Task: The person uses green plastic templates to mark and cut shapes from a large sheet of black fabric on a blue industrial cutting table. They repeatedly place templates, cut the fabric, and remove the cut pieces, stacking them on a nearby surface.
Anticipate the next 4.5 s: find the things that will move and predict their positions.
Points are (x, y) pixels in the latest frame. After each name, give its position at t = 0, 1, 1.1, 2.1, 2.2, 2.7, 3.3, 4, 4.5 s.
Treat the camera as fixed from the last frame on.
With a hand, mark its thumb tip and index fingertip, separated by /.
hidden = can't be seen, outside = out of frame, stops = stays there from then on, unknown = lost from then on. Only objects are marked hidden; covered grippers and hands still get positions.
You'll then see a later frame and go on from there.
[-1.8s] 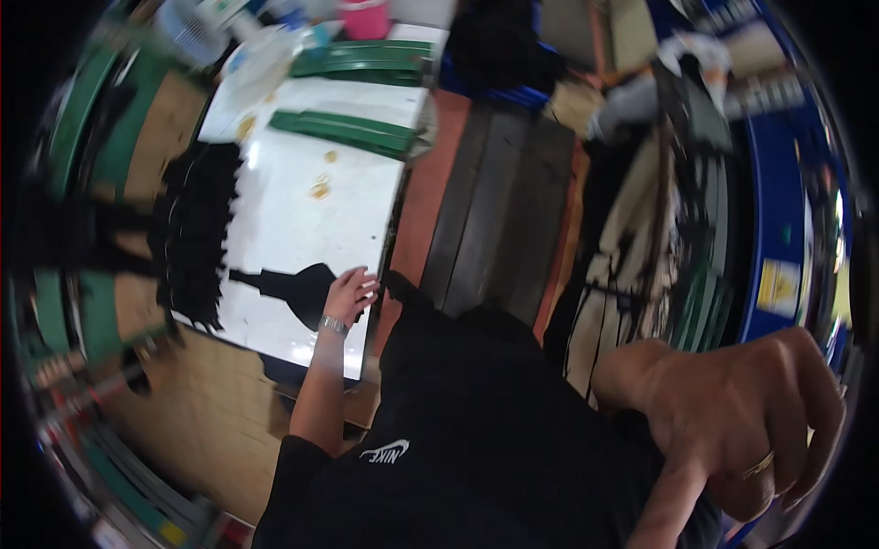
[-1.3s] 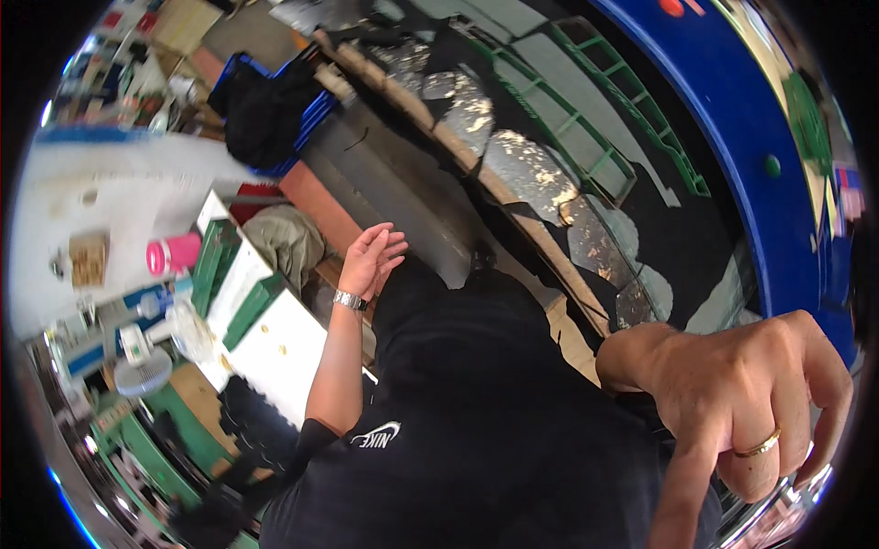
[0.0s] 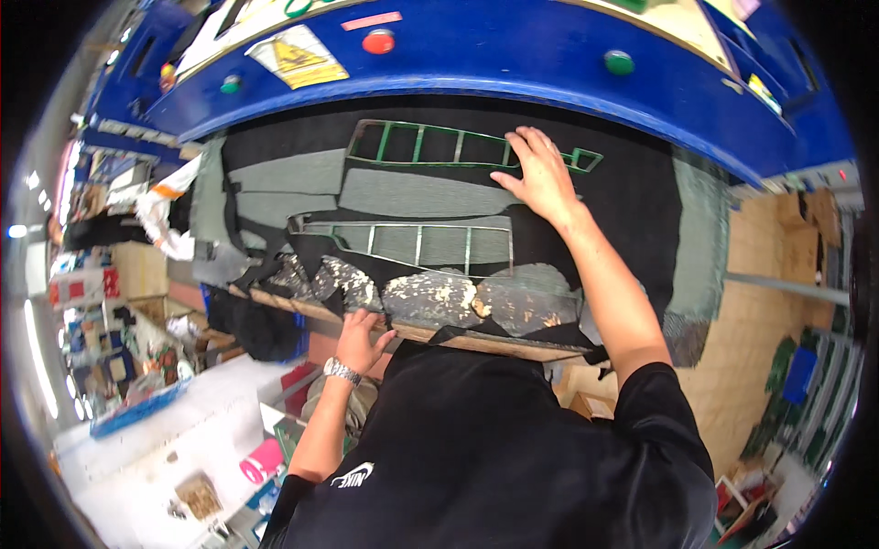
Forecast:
long green ladder-shaped template with a small tail: (467, 147) (437, 212) (417, 227) (363, 273) (365, 274) (370, 279) (359, 286) (346, 273) (340, 279)
long green ladder-shaped template: (412, 243) (384, 296) (376, 305) (325, 301) (325, 301) (335, 294) (349, 299) (343, 290) (333, 295)
green shield-shaped template with crossed bars: hidden hidden hidden hidden hidden hidden hidden outside (636, 79)
left hand: (391, 334)/(381, 320) (379, 320)/(385, 283) (376, 324)/(382, 288) (268, 284)/(259, 275) (274, 285)/(266, 275) (269, 274)/(265, 265) (353, 280)/(354, 264) (439, 311)/(436, 290) (465, 305)/(463, 287)
right hand: (500, 174)/(511, 136) (453, 253)/(465, 208) (433, 266)/(445, 221) (352, 298)/(358, 258) (354, 299)/(358, 260) (392, 297)/(411, 269) (408, 297)/(410, 281) outside (645, 117)/(673, 59)

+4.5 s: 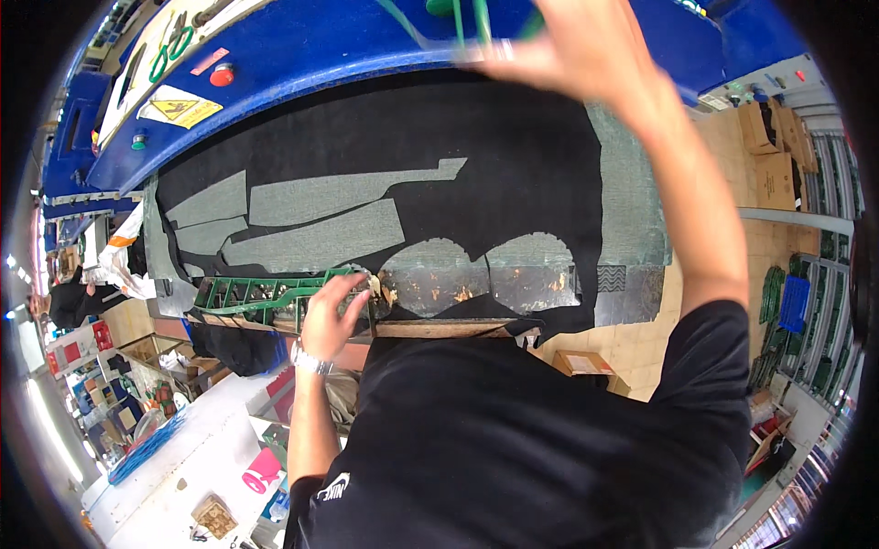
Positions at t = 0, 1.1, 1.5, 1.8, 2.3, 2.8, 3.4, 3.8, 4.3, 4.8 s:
green shield-shaped template with crossed bars: (453, 16) (523, 181) (521, 182) (522, 185) (524, 187) (495, 195) (502, 193) stops
left hand: (367, 295)/(363, 278) (480, 238)/(449, 192) (484, 240)/(457, 200) (486, 244)/(460, 205) (488, 247)/(462, 212) (493, 248)/(465, 212) stops
right hand: (483, 54)/outside (541, 236)/(562, 187) (551, 235)/(569, 191) (555, 237)/(570, 192) (560, 237)/(571, 190) (569, 231)/(577, 188) (573, 227)/(581, 186) (572, 228)/(580, 185) stops

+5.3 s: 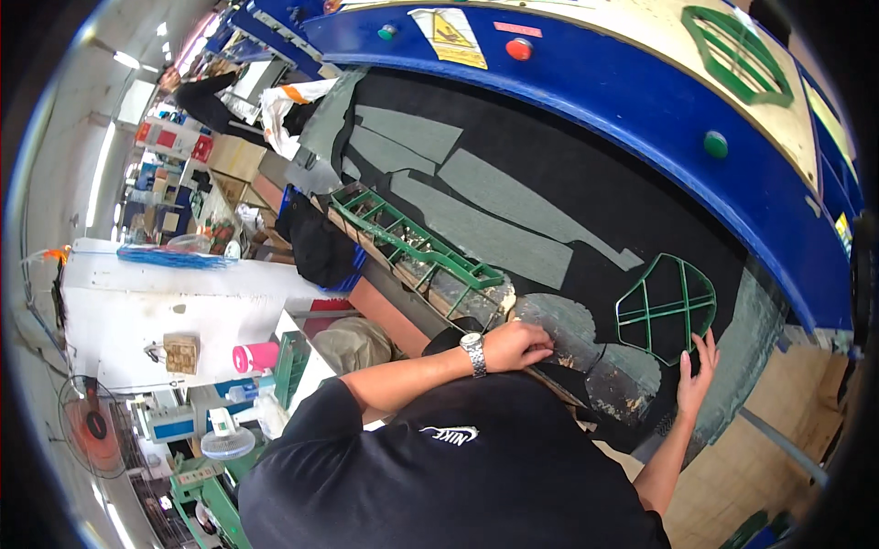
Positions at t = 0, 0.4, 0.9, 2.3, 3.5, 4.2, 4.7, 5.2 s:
green shield-shaped template with crossed bars: (666, 307) (666, 307) (666, 307) hidden (640, 329) (659, 415) (820, 317) (815, 267)
black shield-shaped fabric piece: hidden hidden hidden hidden hidden (576, 336) (582, 47) (591, 73)
large grey-green sliding cutting board: (529, 240) (541, 229) (548, 198) (541, 200) (518, 259) stops
left hand: (547, 354)/(547, 347) (543, 372)/(542, 359) (565, 318)/(576, 311) (564, 314)/(572, 309) (577, 311)/(583, 306) (567, 335)/(575, 297) (524, 45)/(537, 39) (331, 265)/(343, 275)
right hand: (681, 352)/(693, 335) (706, 335)/(714, 327) (726, 217)/(730, 213) (613, 326)/(623, 324) (579, 332)/(622, 315) (637, 449)/(672, 410) (775, 377)/(820, 313) (800, 318)/(818, 271)

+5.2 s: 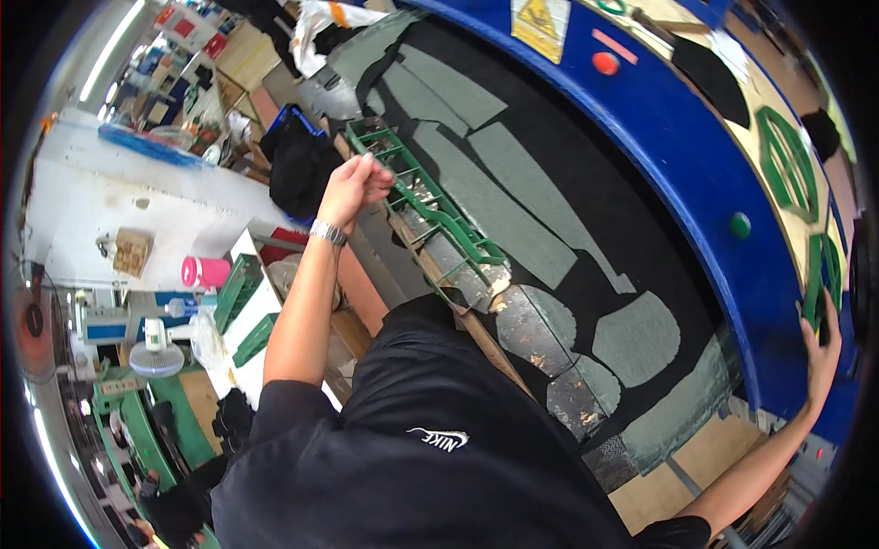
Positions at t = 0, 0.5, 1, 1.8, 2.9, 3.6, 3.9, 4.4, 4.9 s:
long green ladder-shaped template with a small tail: (429, 195) (429, 195) (448, 210) (411, 152) (304, 194) (270, 283) (286, 329) (308, 356) (314, 367)
long green ladder-shaped template: (413, 210) (413, 210) (424, 230) (437, 227) (312, 203) (278, 286) (293, 332) (311, 360) (315, 372)
left hand: (369, 155)/(378, 172) (359, 192)/(356, 188) (406, 206)/(434, 186) (360, 156)/(385, 124) (285, 201)/(292, 205) (256, 295)/(268, 296) (268, 341)/(280, 341) (298, 355)/(310, 361) (316, 369)/(325, 368)
right hand: (807, 321)/(823, 289) (526, 236)/(541, 205) (407, 248)/(415, 238) (412, 235)/(421, 242) (288, 198)/(297, 204) (258, 297)/(258, 295) (272, 340)/(274, 339) (293, 363)/(292, 363) (297, 336)/(295, 329)

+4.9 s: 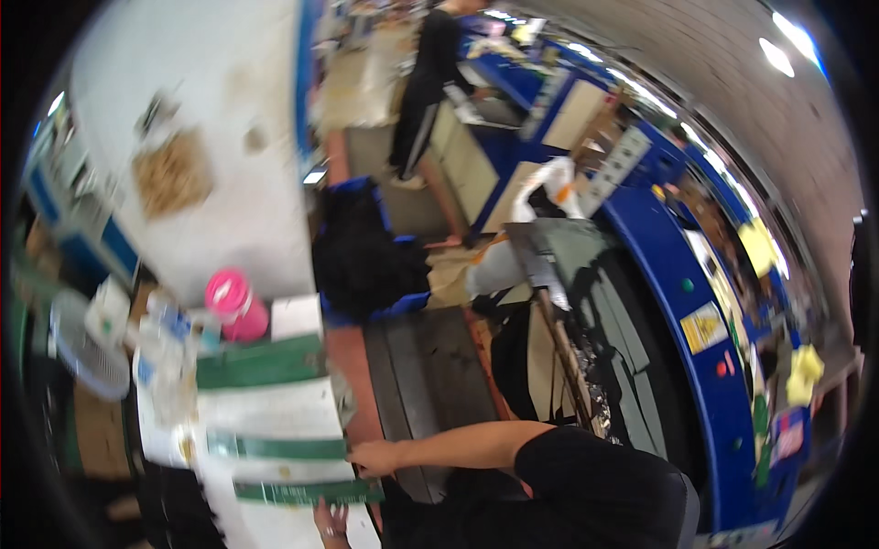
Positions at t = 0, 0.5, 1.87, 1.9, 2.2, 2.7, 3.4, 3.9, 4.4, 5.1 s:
large black fabric sheet: (652, 371) (652, 371) (623, 373) (623, 373) (615, 377) (609, 382) (617, 428) (602, 433) (610, 433) (603, 432)
left hand: (317, 496)/(319, 496) (315, 456)/(323, 460) (563, 251)/(553, 245) (562, 251)/(551, 245) (552, 249)/(540, 242) (533, 253)/(521, 243) (572, 432)/(581, 416) (576, 449)/(569, 435) (574, 433)/(571, 432) (558, 467)/(545, 453)
right hand: (363, 476)/(353, 463) (569, 424)/(571, 416) (651, 504)/(647, 517) (650, 506)/(647, 517) (640, 521)/(634, 532) (624, 542)/outside outside outside (659, 526)/(653, 536) (668, 520)/(666, 526)

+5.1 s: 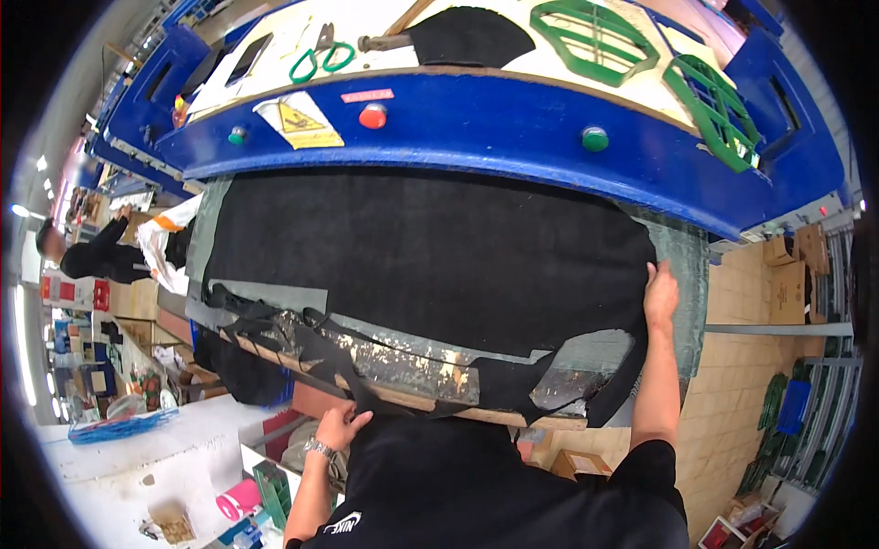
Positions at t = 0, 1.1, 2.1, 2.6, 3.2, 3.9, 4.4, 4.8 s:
green shield-shaped template with crossed bars: (714, 113) (706, 99) (711, 104) (702, 94) (713, 96) (713, 123) (709, 165) hidden
green shield-shaped template with parallel bars: (593, 38) (593, 38) (593, 38) (593, 38) (593, 38) (576, 15) (527, 232) (529, 301)
left hand: (372, 417)/(349, 419) (359, 409)/(361, 423) (356, 408)/(358, 414) (358, 412)/(360, 416) (363, 411)/(361, 411) (358, 426)/(359, 426) (342, 412)/(346, 416) (360, 382)/(359, 384)
right hand: (651, 263)/(659, 270) (702, 147)/(716, 107) (695, 157)/(702, 105) (693, 145)/(701, 92) (666, 64)/(677, 43) (594, 53)/(597, 17) (572, 286)/(558, 223) (506, 357)/(520, 316)

